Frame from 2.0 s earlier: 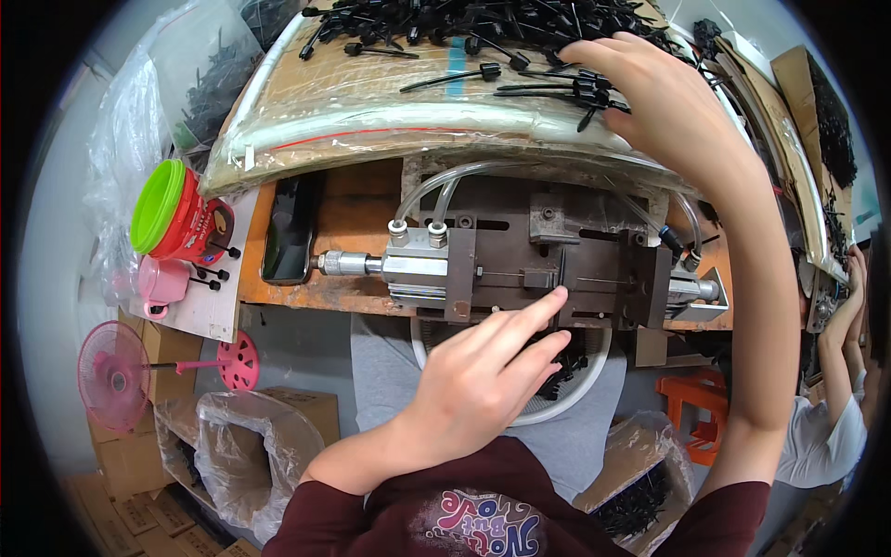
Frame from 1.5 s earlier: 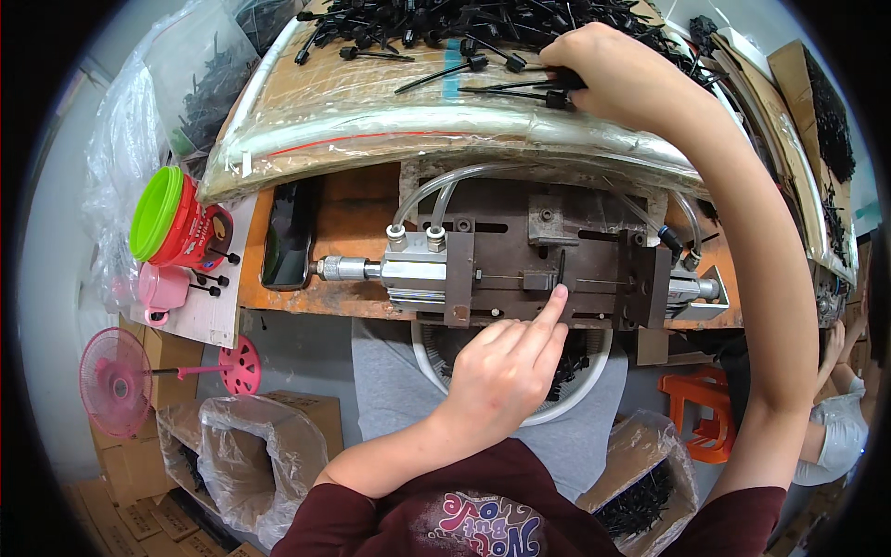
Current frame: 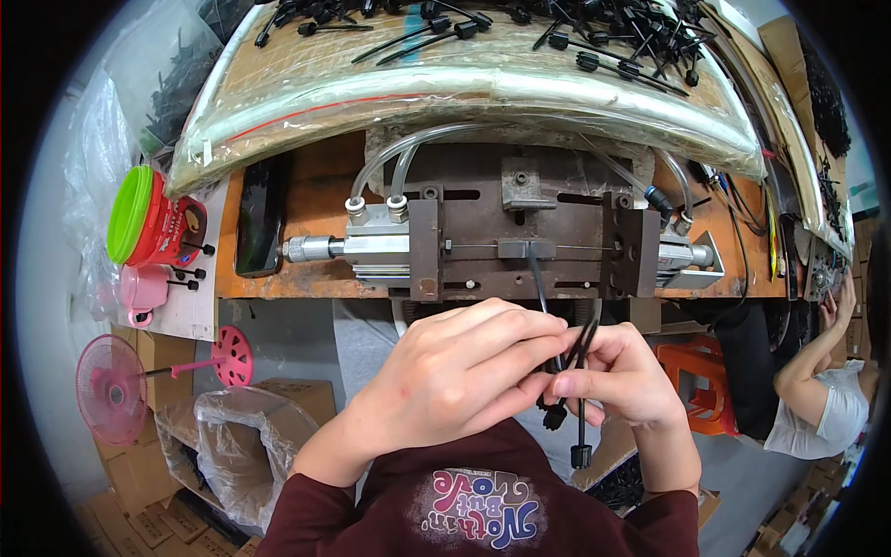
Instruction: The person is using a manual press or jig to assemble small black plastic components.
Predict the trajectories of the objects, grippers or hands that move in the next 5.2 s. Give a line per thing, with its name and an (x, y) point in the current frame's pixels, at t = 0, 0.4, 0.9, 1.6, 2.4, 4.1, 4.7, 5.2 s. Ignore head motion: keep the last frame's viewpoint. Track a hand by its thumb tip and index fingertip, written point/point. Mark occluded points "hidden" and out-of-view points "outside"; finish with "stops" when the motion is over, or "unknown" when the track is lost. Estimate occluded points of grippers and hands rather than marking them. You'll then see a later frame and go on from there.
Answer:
bunch of black plastic stem parts: (575, 387) (612, 361) (627, 355) (535, 313) (431, 308) (519, 293) (528, 244) (523, 241)
black plastic stem part: (540, 295) (529, 247) (529, 244) hidden hidden hidden hidden hidden
bunch of black plastic stem parts: (620, 68) (620, 68) (620, 68) (620, 68) (620, 68) (620, 68) (600, 57) (583, 197)
left hand: (538, 378)/(560, 346) (518, 333)/(530, 306) (522, 325)/(532, 297) (544, 341)/(561, 345) (456, 315)/(475, 267) (511, 353)/(513, 314) (526, 320)/(530, 296) (545, 351)/(542, 281)
right hand: (547, 381)/(532, 359) (592, 353)/(590, 339) (620, 326)/(616, 320) (551, 375)/(584, 310) (532, 314)/(534, 297) (665, 83)/(648, 43) (637, 67)/(614, 44) (632, 170)/(618, 108)

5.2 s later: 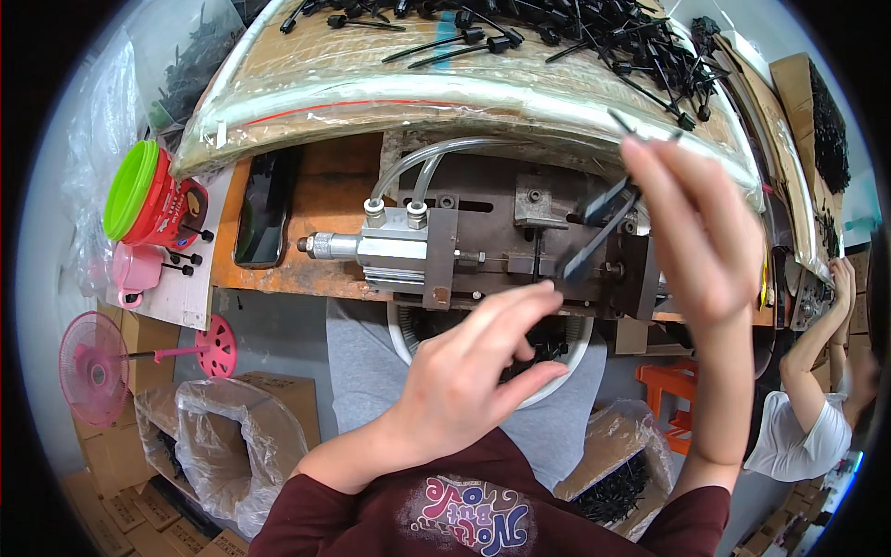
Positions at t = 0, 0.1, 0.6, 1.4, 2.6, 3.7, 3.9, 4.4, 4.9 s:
bunch of black plastic stem parts: (606, 223) (591, 269) (561, 342) (632, 337) (679, 314) (539, 255) (540, 255) hidden hidden
pair of black plastic stem parts: (454, 49) (454, 49) (454, 49) (454, 49) (454, 49) (504, 45) (569, 156) (569, 308) (503, 244)
left hand: (548, 366)/(554, 299) (546, 373)/(553, 284) (533, 387)/(550, 361) (525, 336)/(532, 317) (522, 338)/(534, 314) (481, 40)/(485, 34) (508, 126)/(573, 107) (556, 346)/(591, 298) (515, 332)/(538, 286)
right hand: (650, 202)/(647, 143) (631, 266)/(625, 198) (564, 337)/(560, 303) (629, 290)/(634, 267) (676, 347)/(702, 290) (543, 340)/(534, 313) (539, 347)/(535, 309) (558, 370)/(592, 329) (537, 350)/(535, 324)

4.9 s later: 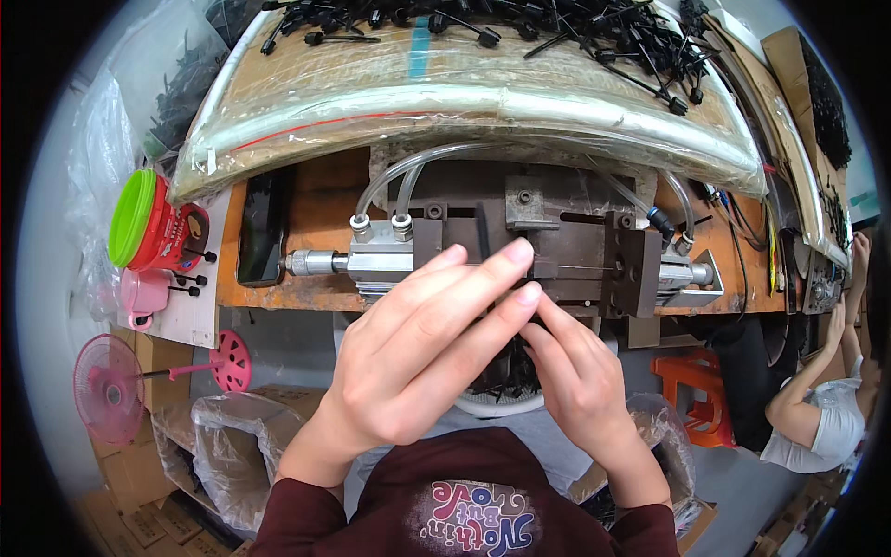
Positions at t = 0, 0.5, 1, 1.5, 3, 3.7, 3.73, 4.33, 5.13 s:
pair of black plastic stem parts: (484, 251) (467, 267) (523, 283) (529, 258) (530, 257) hidden hidden hidden hidden
bunch of black plastic stem parts: hidden hidden hidden (606, 30) (570, 70) (671, 306) (674, 320) (610, 336) (566, 312)
black plastic stem part: hidden hidden hidden hidden hidden (538, 293) (535, 284) (531, 259) (528, 288)
left hand: (503, 339)/(520, 292) (490, 372)/(504, 331) (515, 378)/(521, 341) (531, 346)/(530, 325) (538, 357)/(537, 330) (527, 372)/(534, 331) (530, 371)/(535, 333) (527, 340)/(529, 317) (534, 387)/(553, 359)
right hand: (535, 353)/(531, 326) (538, 346)/(532, 311) (644, 99)/(652, 76) (615, 30)/(601, 1) (595, 79)/(582, 67) (615, 304)/(617, 272) (628, 294)/(633, 265) (598, 332)/(597, 326) (605, 283)/(603, 266)

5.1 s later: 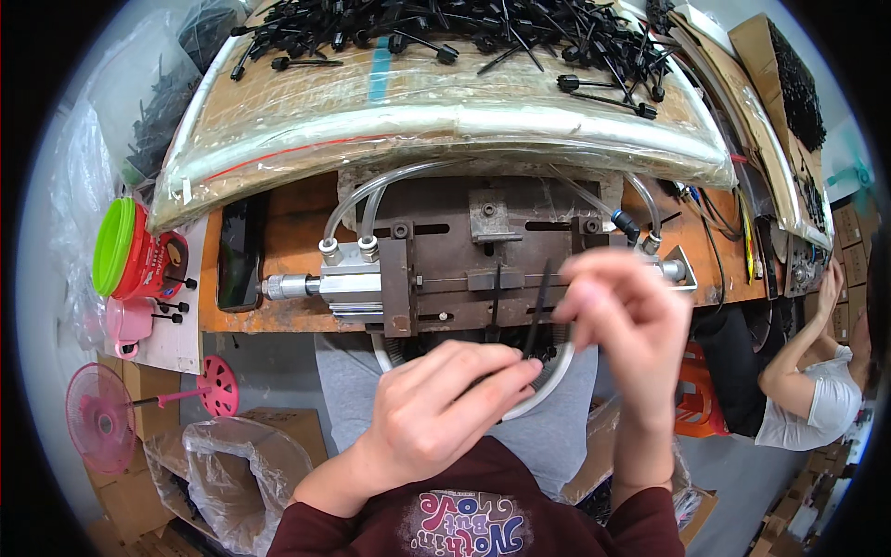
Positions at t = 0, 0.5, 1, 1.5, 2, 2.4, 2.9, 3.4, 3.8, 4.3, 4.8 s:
bunch of black plastic stem parts: (536, 320) (498, 266) (498, 264) hidden hidden hidden hidden hidden hidden hidden hidden
bunch of black plastic stem parts: (607, 96) (597, 76) (587, 91) (610, 132) (606, 286) (607, 317) (592, 336) (573, 325) (617, 305) (603, 327) (574, 338)
black plastic stem part: hidden hidden hidden hidden (509, 308) (500, 272) (499, 276) hidden hidden hidden hidden
black plastic stem part: hidden hidden hidden hidden hidden hidden hidden (551, 396) (526, 362) (496, 271) (497, 285)
left hand: (510, 395)/(525, 367) (501, 349)/(501, 328) (500, 348)/(500, 329) (527, 411)/(518, 346) (501, 380)/(509, 351) (497, 350)/(500, 329) (506, 357)/(507, 329) (530, 425)/(547, 400) (511, 428)/(536, 404) (494, 349)/(502, 327) (526, 380)/(534, 343)
right hand: (572, 289)/(569, 272) (617, 94)/(614, 63) (616, 97)/(604, 77) (636, 140)/(634, 100) (602, 286)/(599, 248) (603, 309)/(598, 275) (591, 332)/(589, 304) (560, 336)/(556, 315) (604, 295)/(615, 279) (594, 327)/(602, 315) (572, 326)/(580, 331)

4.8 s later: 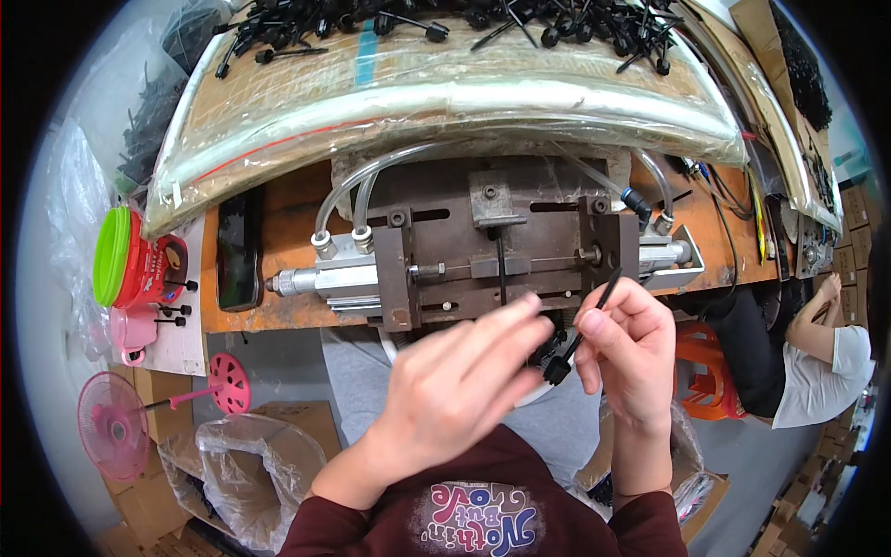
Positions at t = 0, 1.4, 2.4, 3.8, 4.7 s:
bunch of black plastic stem parts: (585, 327) (502, 247) hidden hidden hidden
bunch of black plastic stem parts: hidden (548, 52) (510, 56) (636, 290) (625, 320)
black plastic stem part: hidden hidden hidden (523, 375) (502, 263)
left hand: (535, 371)/(542, 333) (509, 335)/(505, 318) (511, 425)/(516, 406) (506, 445)/(508, 403) (516, 357)/(524, 313)
right hand: (582, 314)/(591, 318) (575, 58)/(553, 35) (567, 64)/(547, 38) (661, 263)/(641, 258) (638, 307)/(625, 304)

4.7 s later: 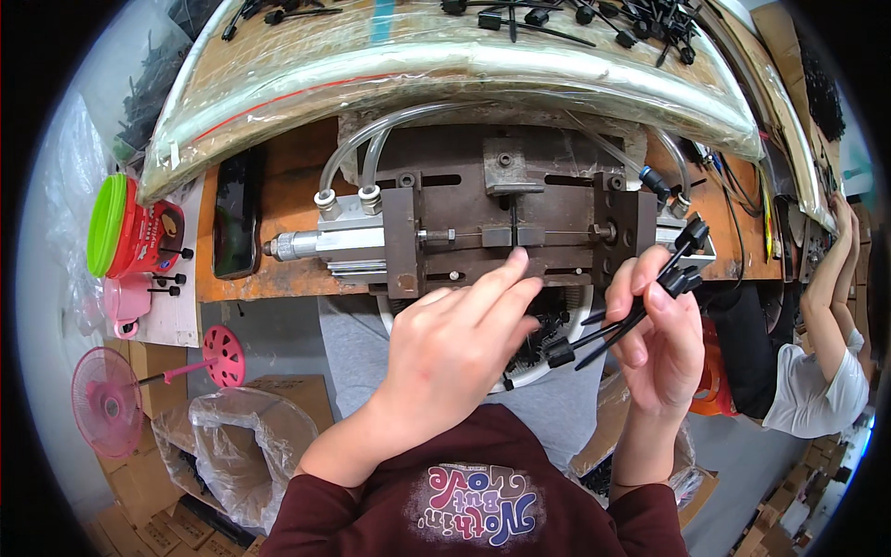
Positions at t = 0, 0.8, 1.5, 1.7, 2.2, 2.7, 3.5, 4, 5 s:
bunch of black plastic stem parts: (640, 299) (701, 326) (582, 369) (620, 388) (656, 387) (582, 396) (641, 381) (594, 386) (594, 326)
black plastic stem part: hidden (515, 230) (514, 259) hidden hidden hidden hidden hidden hidden
black plastic stem part: hidden hidden hidden (530, 272) (514, 230) (515, 255) hidden hidden hidden
black plastic stem part: hidden hidden hidden hidden hidden hidden (514, 228) (511, 274) hidden
black plastic stem part: hidden hidden hidden hidden hidden hidden hidden (553, 311) (518, 230)
left hand: (524, 333)/(536, 288) (512, 317)/(518, 292) (562, 398)/(570, 347) (521, 358)/(535, 319) (509, 316)/(519, 286) (550, 424)/(569, 385) (509, 315)/(516, 289) (524, 375)/(544, 340) (509, 314)/(517, 288)
right hand: (655, 287)/(641, 283) (655, 299)/(667, 277) (573, 344)/(578, 313) (598, 316)/(607, 293) (609, 343)/(640, 335) (561, 333)/(570, 305) (607, 344)/(623, 322) (584, 317)/(597, 288) (559, 346)/(590, 328)

